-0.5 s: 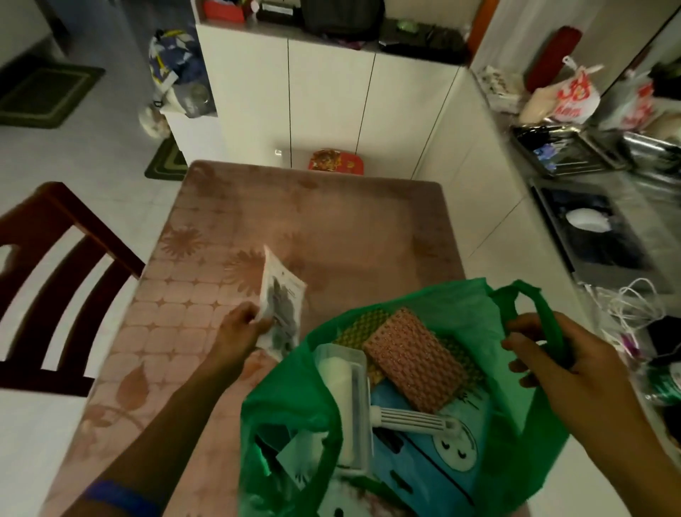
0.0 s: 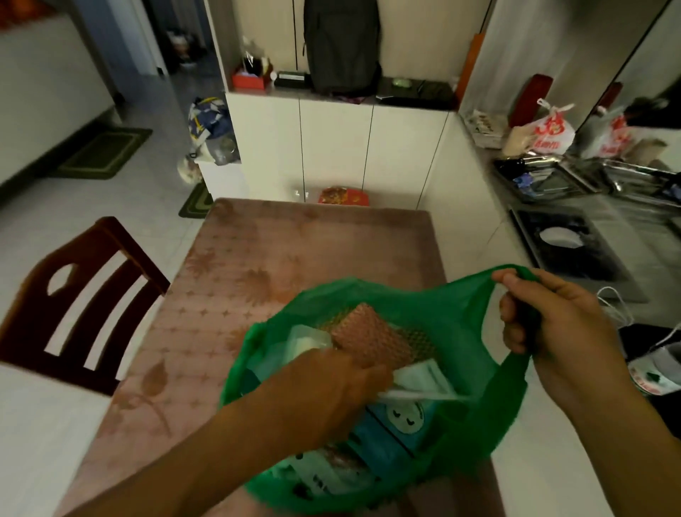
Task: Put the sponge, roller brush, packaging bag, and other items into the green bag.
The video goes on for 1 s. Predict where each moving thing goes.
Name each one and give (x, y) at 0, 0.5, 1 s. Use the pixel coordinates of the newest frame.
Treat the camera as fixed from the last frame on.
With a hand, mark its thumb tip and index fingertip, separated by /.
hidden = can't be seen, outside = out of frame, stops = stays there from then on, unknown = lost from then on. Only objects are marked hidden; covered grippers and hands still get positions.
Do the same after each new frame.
white packet with dark contents: (417, 384) (390, 430) (390, 430)
green plastic bag: (378, 389) (351, 396) (326, 300)
left hand: (358, 401)/(383, 373) (237, 340)/(235, 348) (198, 184)/(217, 188)
right hand: (503, 281)/(493, 281) (475, 288)/(462, 294) (464, 143)/(448, 147)

